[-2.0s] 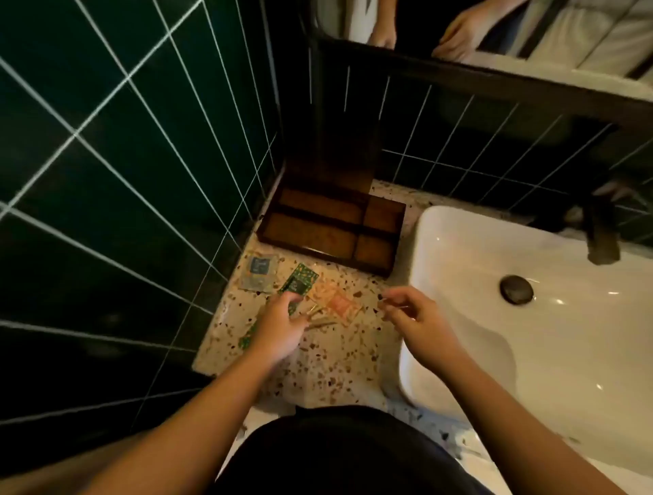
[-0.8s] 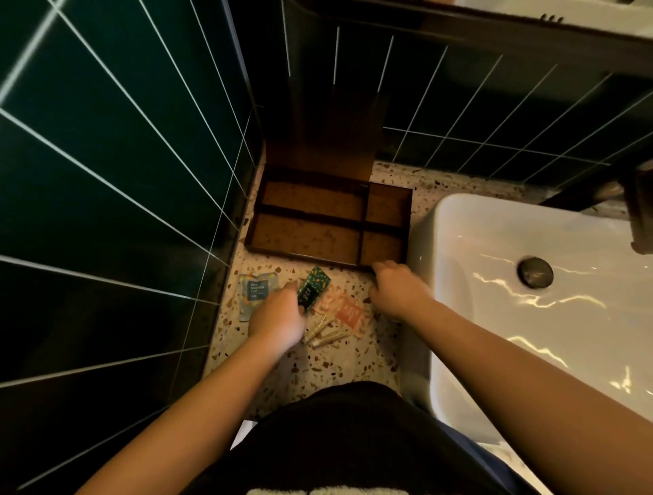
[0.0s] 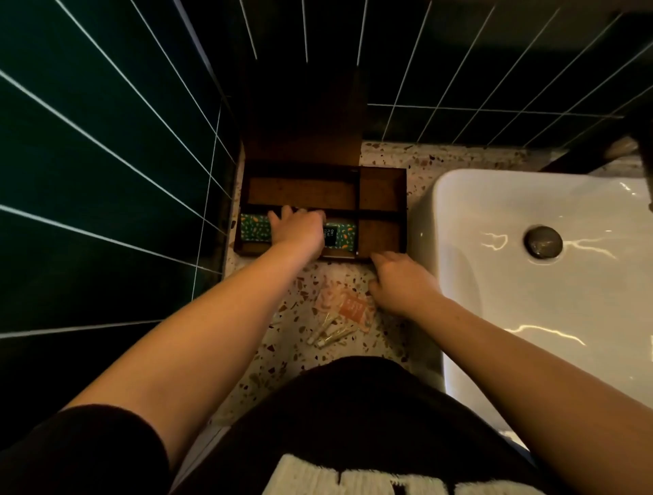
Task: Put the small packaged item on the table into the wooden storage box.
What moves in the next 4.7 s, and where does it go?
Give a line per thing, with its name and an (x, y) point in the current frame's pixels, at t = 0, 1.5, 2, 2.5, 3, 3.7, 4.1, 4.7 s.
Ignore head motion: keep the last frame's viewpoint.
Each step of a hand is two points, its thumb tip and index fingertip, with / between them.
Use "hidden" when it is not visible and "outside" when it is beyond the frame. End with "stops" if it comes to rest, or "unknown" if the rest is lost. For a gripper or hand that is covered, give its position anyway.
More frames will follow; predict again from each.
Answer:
grey sachet with blue label: hidden hidden (262, 293) (272, 302) (269, 220) (265, 230) (266, 221) (270, 223)
orange sachet: (346, 304) (333, 299) (332, 294) (339, 269) (322, 214) (300, 230) (299, 230) (297, 237)
left hand: (310, 236)/(321, 217) (281, 293)/(273, 273) (280, 305)/(254, 273) (282, 301)/(271, 296) (252, 209)/(252, 210) (248, 233)/(241, 223) (283, 237)/(282, 227) (266, 243)/(272, 225)
right hand: (373, 280)/(372, 256) (345, 305)/(342, 280) (352, 306)/(343, 285) (351, 280)/(353, 276) (341, 219)/(336, 212) (323, 234)/(316, 222) (324, 248)/(315, 238) (321, 258)/(307, 252)

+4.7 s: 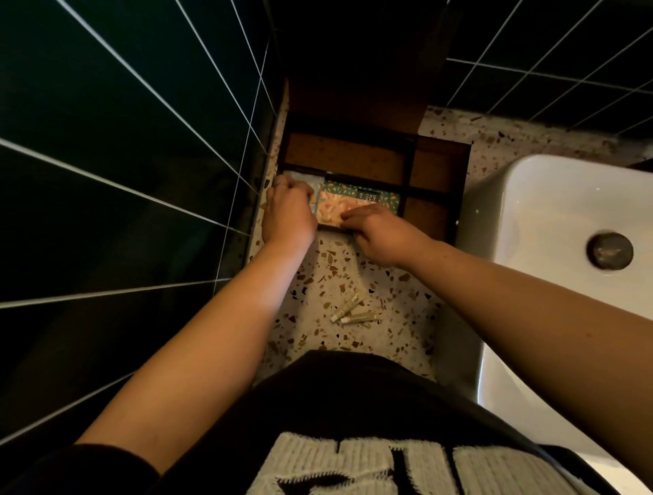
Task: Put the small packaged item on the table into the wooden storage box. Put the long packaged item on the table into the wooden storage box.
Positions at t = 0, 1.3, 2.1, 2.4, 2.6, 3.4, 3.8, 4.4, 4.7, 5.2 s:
small cream tube: (347, 308) (354, 304) (350, 254) (360, 206) (374, 205) (382, 213) (386, 216) (386, 216) hidden hidden
small cream tube: (359, 318) (355, 320) (394, 231) (398, 209) (396, 210) (391, 214) (394, 217) (394, 217) hidden hidden
left hand: (300, 209)/(308, 190) (344, 302)/(344, 294) (355, 261)/(356, 247) (361, 202)/(361, 197) (371, 192)/(372, 190) (378, 205)/(375, 194) (382, 216)/(385, 215) (631, 361)/(635, 359) outside outside
right hand: (358, 234)/(342, 224) (372, 316)/(370, 307) (384, 254)/(390, 199) (401, 198)/(396, 185) (406, 186)/(398, 185) (408, 202)/(405, 192) (441, 221)/(434, 207) outside outside outside

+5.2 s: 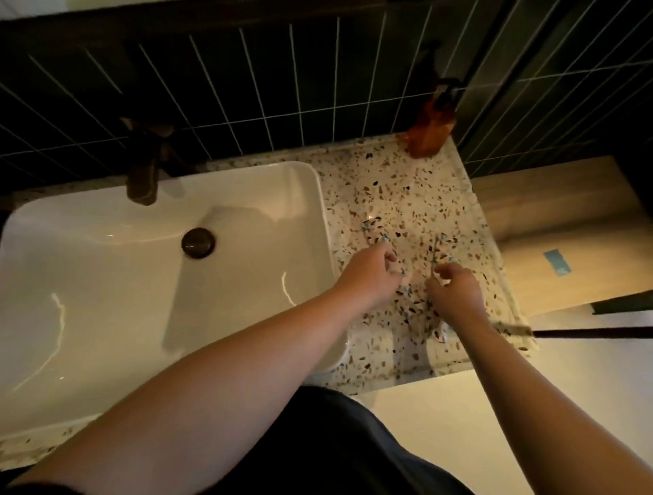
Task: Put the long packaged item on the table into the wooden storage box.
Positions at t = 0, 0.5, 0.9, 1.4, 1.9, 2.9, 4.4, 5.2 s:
long terrazzo-patterned packet: (380, 240) (377, 240) (396, 265) (401, 285) (341, 245) outside outside outside
long terrazzo-patterned packet: (442, 276) (440, 282) (439, 283) (459, 297) (423, 258) outside outside outside
left hand: (399, 272)/(396, 260) (393, 272)/(373, 248) (385, 282)/(382, 275) (378, 309)/(376, 283) (343, 261)/(345, 268) outside outside outside
right hand: (428, 279)/(437, 268) (435, 288)/(451, 281) (433, 289)/(443, 292) (445, 298)/(460, 304) (402, 265)/(415, 271) outside outside outside

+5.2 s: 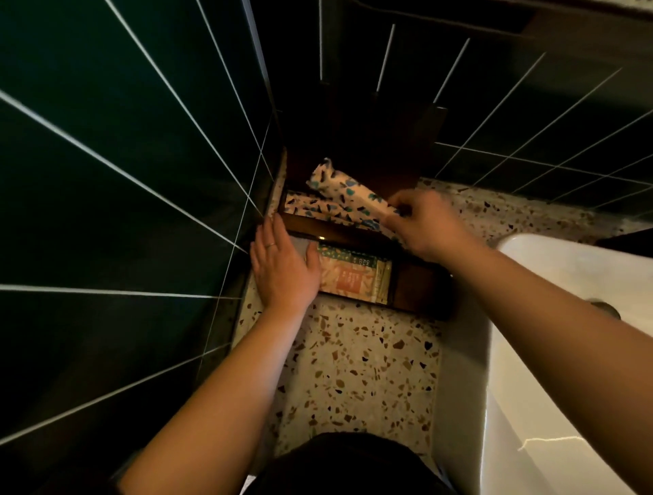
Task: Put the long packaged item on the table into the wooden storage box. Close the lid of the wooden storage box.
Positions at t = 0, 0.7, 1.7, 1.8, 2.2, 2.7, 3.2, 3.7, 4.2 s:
long terrazzo-patterned packet: (362, 202) (324, 217) (348, 224) (348, 224) (348, 224) (348, 224) hidden hidden hidden
wooden storage box lid: (357, 148) (357, 148) (357, 148) (361, 150) (359, 150) (337, 203) (340, 248) (336, 248) (333, 249)
left hand: (311, 244)/(274, 215) (316, 250)/(274, 222) (319, 209)/(283, 177) (319, 193)/(282, 159) (311, 172)/(279, 146) (240, 180)/(281, 180) (290, 253)/(271, 225) (301, 269)/(281, 239) (341, 317)/(329, 269)
right hand: (382, 213)/(381, 201) (348, 220)/(342, 217) (415, 202)/(432, 175) (413, 199)/(435, 165) (413, 189)/(427, 162) (432, 217)/(416, 211) (403, 278)/(399, 277) (396, 282)/(395, 285) (452, 280)/(433, 259)

